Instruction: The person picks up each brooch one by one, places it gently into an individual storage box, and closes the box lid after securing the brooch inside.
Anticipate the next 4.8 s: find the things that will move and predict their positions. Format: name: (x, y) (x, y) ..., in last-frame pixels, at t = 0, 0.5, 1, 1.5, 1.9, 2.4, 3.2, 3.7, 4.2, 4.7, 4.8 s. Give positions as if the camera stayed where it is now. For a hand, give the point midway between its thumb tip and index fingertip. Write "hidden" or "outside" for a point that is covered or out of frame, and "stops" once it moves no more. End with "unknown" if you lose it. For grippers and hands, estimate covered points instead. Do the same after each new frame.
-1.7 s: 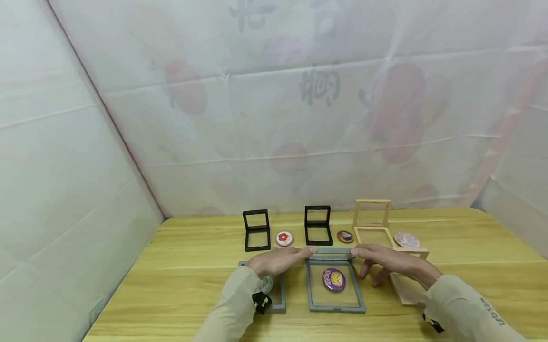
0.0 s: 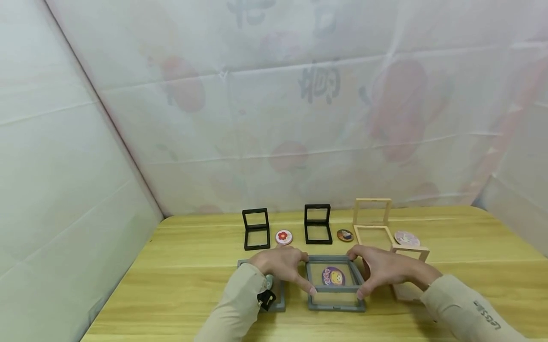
left hand: (317, 279) (317, 284) (315, 288) (313, 299) (310, 304) (311, 305) (312, 305) (312, 305) (313, 304) (315, 295) (319, 291)
right hand: (357, 278) (357, 282) (356, 289) (357, 293) stops

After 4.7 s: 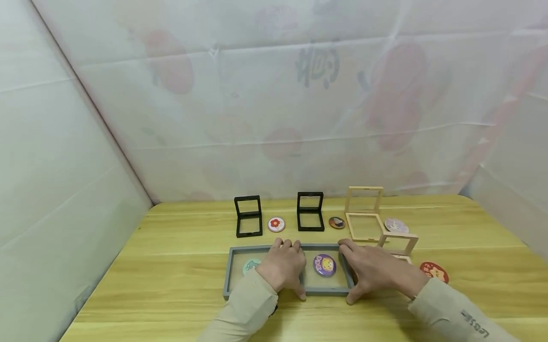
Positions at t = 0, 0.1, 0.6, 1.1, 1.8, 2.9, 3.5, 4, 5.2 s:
left hand: (307, 282) (311, 278) (331, 267) (343, 277) (363, 281) (381, 285) (389, 291) (393, 295) (387, 298)
right hand: (346, 282) (347, 280) (351, 266) (371, 267) (392, 271) (412, 272) (426, 273) (434, 273) (434, 276)

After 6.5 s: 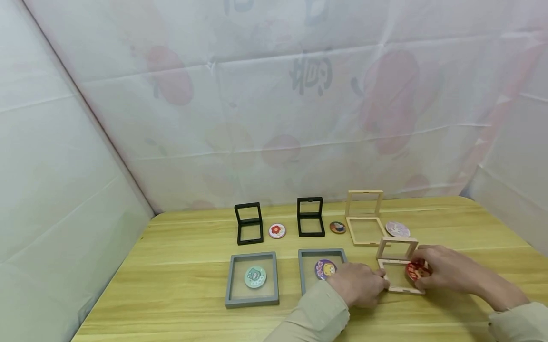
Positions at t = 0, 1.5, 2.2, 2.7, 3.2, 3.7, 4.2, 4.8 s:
red round brooch with yellow star: (419, 272) (407, 275) (402, 274) stops
left hand: (391, 300) (391, 300) (391, 300) (391, 300) (390, 288) (384, 261) (384, 255) (387, 250)
right hand: (421, 277) (411, 282) (405, 282) (404, 282) (414, 274) (425, 257) (424, 246) (417, 249)

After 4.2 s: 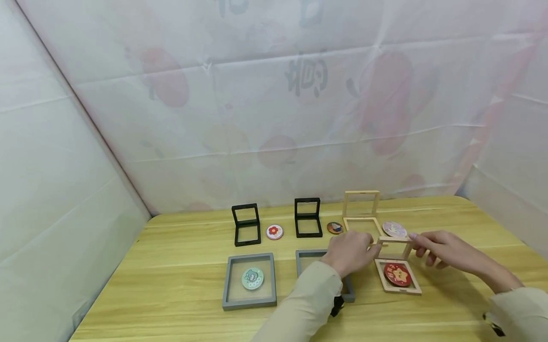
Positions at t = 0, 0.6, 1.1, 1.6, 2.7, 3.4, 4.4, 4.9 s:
right hand: (420, 246) (414, 249) (413, 251) (414, 252) (417, 268) (413, 275) (412, 284) (414, 287)

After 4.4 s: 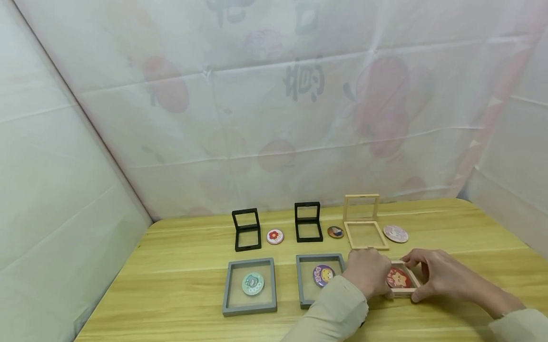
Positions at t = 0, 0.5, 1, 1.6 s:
left hand: (396, 294) (397, 298) (389, 284) (342, 257)
right hand: (414, 288) (416, 291) (414, 283) (387, 256)

